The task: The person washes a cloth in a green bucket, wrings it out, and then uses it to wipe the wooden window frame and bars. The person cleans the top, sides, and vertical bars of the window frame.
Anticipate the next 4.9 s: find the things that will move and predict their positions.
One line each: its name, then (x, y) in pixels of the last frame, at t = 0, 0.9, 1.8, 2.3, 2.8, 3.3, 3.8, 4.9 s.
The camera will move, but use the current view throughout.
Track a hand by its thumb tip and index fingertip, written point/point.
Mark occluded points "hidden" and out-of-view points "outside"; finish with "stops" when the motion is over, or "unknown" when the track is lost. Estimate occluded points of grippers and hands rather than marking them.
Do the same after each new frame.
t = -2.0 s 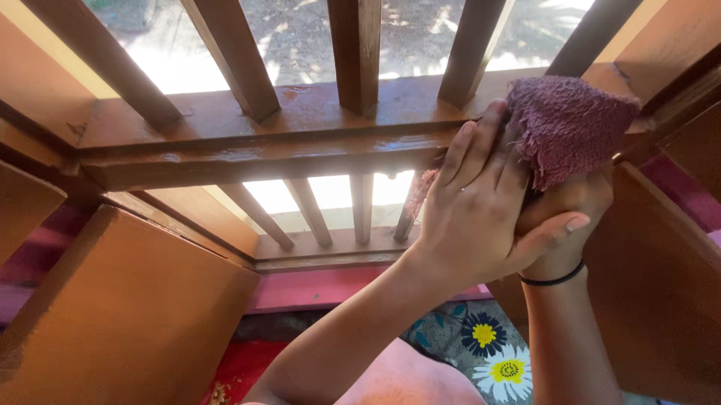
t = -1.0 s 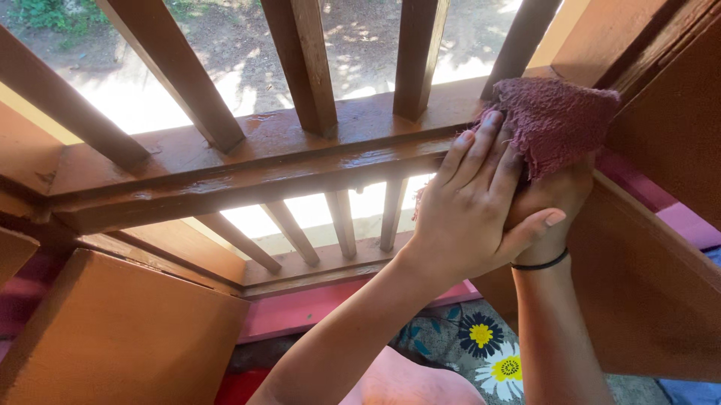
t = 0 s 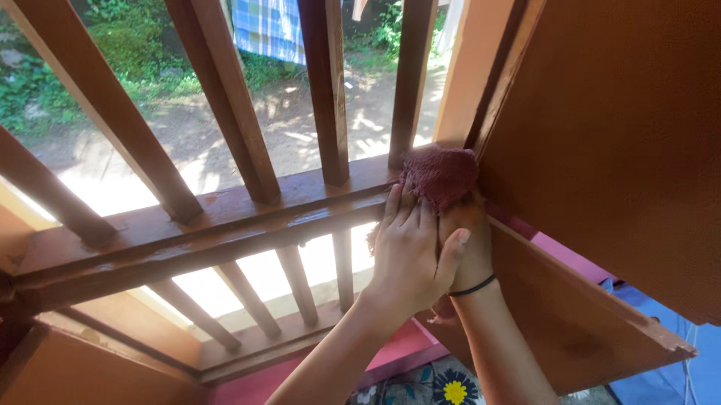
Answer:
maroon cloth: (439, 178) outside outside outside (473, 138) (453, 173) (439, 240) (510, 91)
left hand: (463, 234)/(430, 198) (503, 87)/outside outside outside outside/(413, 7) outside/(419, 10) outside/(415, 19) outside/(421, 18)
right hand: (416, 208)/(415, 178) (536, 31)/(513, 0) outside outside outside (512, 24)/(531, 15) (450, 179)/(464, 170) outside

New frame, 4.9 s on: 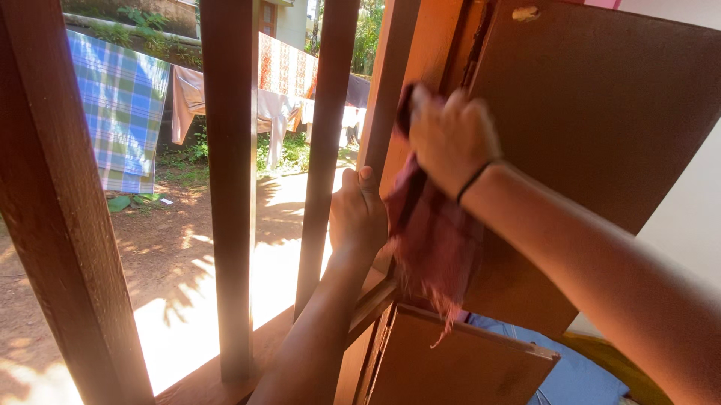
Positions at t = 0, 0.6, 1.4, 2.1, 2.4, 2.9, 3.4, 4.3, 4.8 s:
maroon cloth: (430, 225) (432, 256) (417, 318) (412, 339) (419, 312) (401, 163) (319, 137) (277, 126) (302, 137)
left hand: (367, 169)/(365, 191) (365, 163)/(370, 186) (366, 169)/(368, 194) (372, 171)/(373, 199) (371, 162)/(377, 194) (372, 176)/(363, 127) outside outside outside
right hand: (428, 137)/(438, 129) (405, 165)/(409, 163) (383, 236)/(385, 235) (373, 265)/(377, 272) (408, 242)/(398, 244) (429, 33)/(395, 53) outside outside outside

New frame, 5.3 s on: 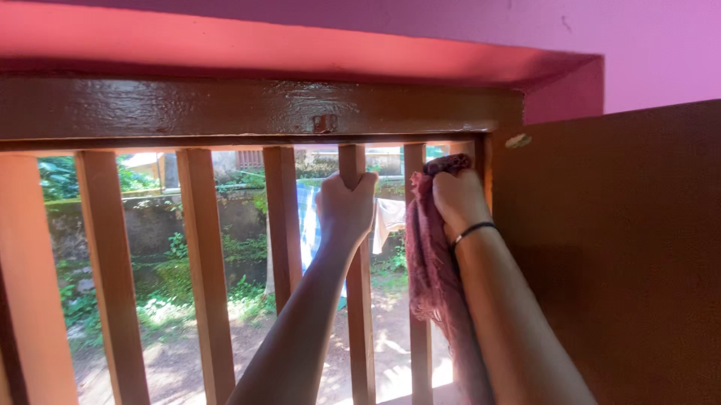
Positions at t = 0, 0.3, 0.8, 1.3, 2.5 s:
maroon cloth: (437, 264) (433, 261) (425, 257) (401, 272) (307, 275)
left hand: (372, 177)/(370, 192) (364, 180)/(360, 189) (359, 183)/(357, 191) (345, 178)/(362, 189) (309, 205)/(280, 184)
right hand: (438, 174)/(424, 170) (435, 169)/(421, 166) (436, 145)/(426, 142) (402, 184)/(390, 169) (310, 164)/(311, 148)

